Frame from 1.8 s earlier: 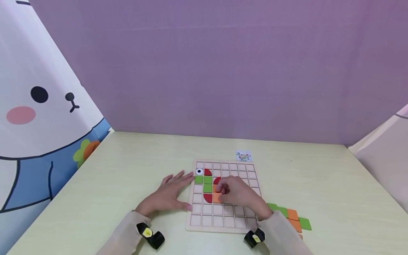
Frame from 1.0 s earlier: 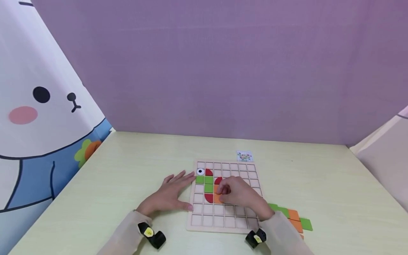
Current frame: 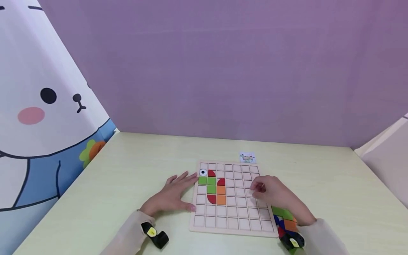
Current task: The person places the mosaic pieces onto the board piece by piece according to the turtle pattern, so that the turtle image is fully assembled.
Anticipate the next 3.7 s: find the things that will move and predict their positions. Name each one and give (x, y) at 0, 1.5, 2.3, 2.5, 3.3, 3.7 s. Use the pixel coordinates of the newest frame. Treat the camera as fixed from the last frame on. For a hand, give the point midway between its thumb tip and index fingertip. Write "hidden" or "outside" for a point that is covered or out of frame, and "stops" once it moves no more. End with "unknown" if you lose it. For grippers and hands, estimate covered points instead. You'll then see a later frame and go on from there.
green square tile: (277, 211) (276, 206) (274, 199) (273, 197) (257, 187) hidden
right hand: (251, 194) (275, 209) (273, 200) (273, 197) (255, 186) unknown

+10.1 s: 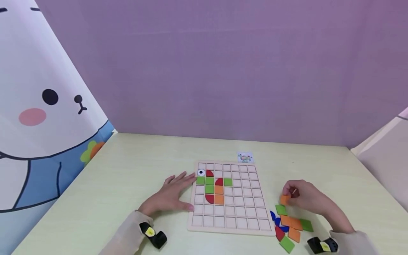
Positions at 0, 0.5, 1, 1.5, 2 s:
orange square tile: (284, 200) (273, 194) (259, 192) (246, 190) hidden
right hand: (284, 201) (272, 195) (257, 192) (245, 189) unknown

